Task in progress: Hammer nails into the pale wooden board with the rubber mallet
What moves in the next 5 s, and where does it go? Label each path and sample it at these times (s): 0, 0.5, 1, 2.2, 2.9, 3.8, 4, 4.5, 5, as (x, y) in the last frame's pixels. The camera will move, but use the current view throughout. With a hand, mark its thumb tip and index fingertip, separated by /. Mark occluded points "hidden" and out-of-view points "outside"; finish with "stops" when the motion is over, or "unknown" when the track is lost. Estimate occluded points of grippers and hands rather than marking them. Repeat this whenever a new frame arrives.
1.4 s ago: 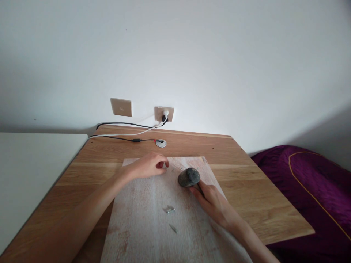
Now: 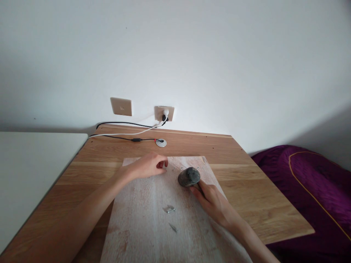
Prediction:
left hand: (162, 170)/(165, 170) (162, 169)/(163, 171) (161, 169)/(163, 172) (165, 171)/(163, 172) (164, 171)/(163, 172) (168, 168)/(164, 171) (166, 168)/(166, 171) (170, 169)/(165, 169) (167, 169)/(166, 171)

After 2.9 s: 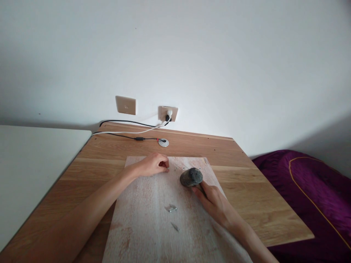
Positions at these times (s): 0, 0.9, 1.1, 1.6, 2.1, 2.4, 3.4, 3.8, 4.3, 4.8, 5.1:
dark-headed rubber mallet: (192, 179) (193, 179) (193, 179) (192, 179) (193, 179) (193, 179) (178, 166) (180, 165) (179, 171) (191, 180) (191, 179)
left hand: (166, 170)/(165, 171) (170, 168)/(166, 170) (169, 168)/(168, 171) (172, 169)/(167, 169) (169, 168)/(168, 170) (170, 168)/(168, 170) (167, 171)/(166, 171) (167, 171)/(167, 171) (166, 171)/(167, 170) (174, 184)/(170, 182) (170, 211)/(168, 209)
right hand: (194, 188)/(196, 194) (194, 188)/(197, 195) (194, 187)/(197, 195) (194, 187)/(197, 195) (194, 188)/(198, 195) (194, 188)/(198, 196) (179, 172)/(181, 179) (180, 171)/(182, 178) (181, 179)/(184, 186) (192, 187)/(193, 193) (193, 187)/(194, 195)

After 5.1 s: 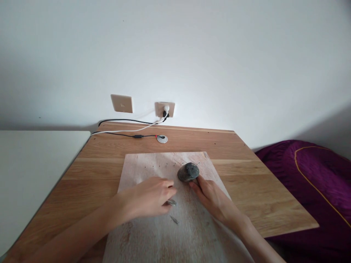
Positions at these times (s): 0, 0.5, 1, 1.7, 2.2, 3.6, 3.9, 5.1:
dark-headed rubber mallet: (189, 174) (190, 173) (190, 174) (190, 174) (190, 174) (190, 174) (190, 174) (168, 161)
small steel nail: (171, 204) (153, 167) (157, 164) (158, 164) (158, 165) (160, 165) (160, 165) hidden
left hand: (169, 206)/(167, 203) (154, 167)/(153, 169) (158, 164)/(162, 164) (159, 165)/(159, 165) (159, 165)/(158, 165) (160, 165)/(160, 167) (160, 165)/(159, 167) (158, 167)/(163, 157)
right hand: (192, 182)/(193, 189) (192, 182)/(194, 189) (192, 182)/(193, 189) (192, 183)/(194, 190) (191, 183)/(194, 190) (191, 183)/(194, 190) (191, 183)/(194, 190) (170, 168)/(173, 175)

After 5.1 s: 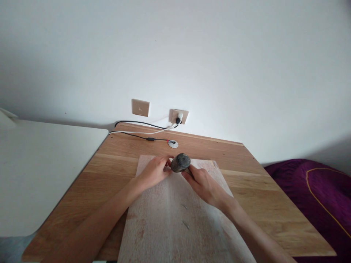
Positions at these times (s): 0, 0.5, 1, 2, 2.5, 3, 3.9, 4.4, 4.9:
dark-headed rubber mallet: (182, 164) (186, 165) (187, 162) (195, 176) stops
small steel nail: (184, 206) (184, 206) (184, 206) (184, 206) (172, 184) (162, 167) stops
left hand: (169, 169)/(175, 160) (169, 169)/(175, 160) (169, 169)/(174, 161) (170, 169)/(175, 161) (191, 213)/(191, 215) (165, 166)/(165, 166) (166, 168)/(166, 168) (164, 168)/(168, 165) (164, 168)/(168, 162)
right hand: (184, 171)/(186, 178) (188, 171)/(189, 178) (188, 169)/(190, 176) (196, 184)/(199, 193) stops

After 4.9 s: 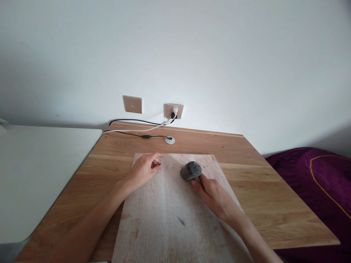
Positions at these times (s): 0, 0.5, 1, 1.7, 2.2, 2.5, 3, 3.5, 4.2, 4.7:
dark-headed rubber mallet: (192, 172) (182, 167) (167, 163) (169, 161) (168, 162) (167, 162) (180, 171) (184, 176) stops
small steel nail: (182, 221) (182, 221) (182, 221) (182, 221) (182, 221) (182, 221) (182, 221) (166, 192) (152, 163) (153, 163)
left hand: (159, 166)/(163, 159) (158, 165)/(164, 159) (158, 167)/(165, 156) (157, 167)/(166, 155) (157, 166)/(165, 157) (157, 166)/(164, 154) (159, 167)/(164, 153) (188, 226)/(187, 228) (150, 162)/(153, 154) (153, 164)/(154, 165)
right hand: (194, 180)/(197, 187) (183, 176)/(187, 184) (171, 170)/(172, 176) (173, 169)/(174, 174) (172, 170)/(173, 174) (171, 170)/(172, 175) (182, 180)/(187, 188) (188, 184)/(187, 189) stops

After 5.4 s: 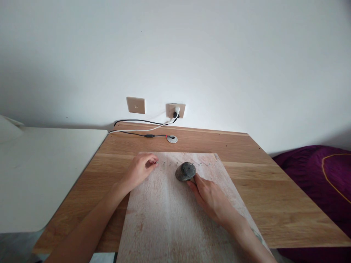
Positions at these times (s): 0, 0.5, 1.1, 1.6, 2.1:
dark-headed rubber mallet: (186, 173) (168, 159) (163, 155) (161, 158) (176, 163)
left hand: (156, 163)/(158, 163) (155, 164)/(158, 155) (156, 165)/(158, 155) (155, 164)/(156, 146) (155, 165)/(157, 146)
right hand: (190, 182)/(190, 185) (171, 166)/(172, 171) (165, 163)/(167, 166) (164, 166)/(166, 168) (176, 175)/(186, 174)

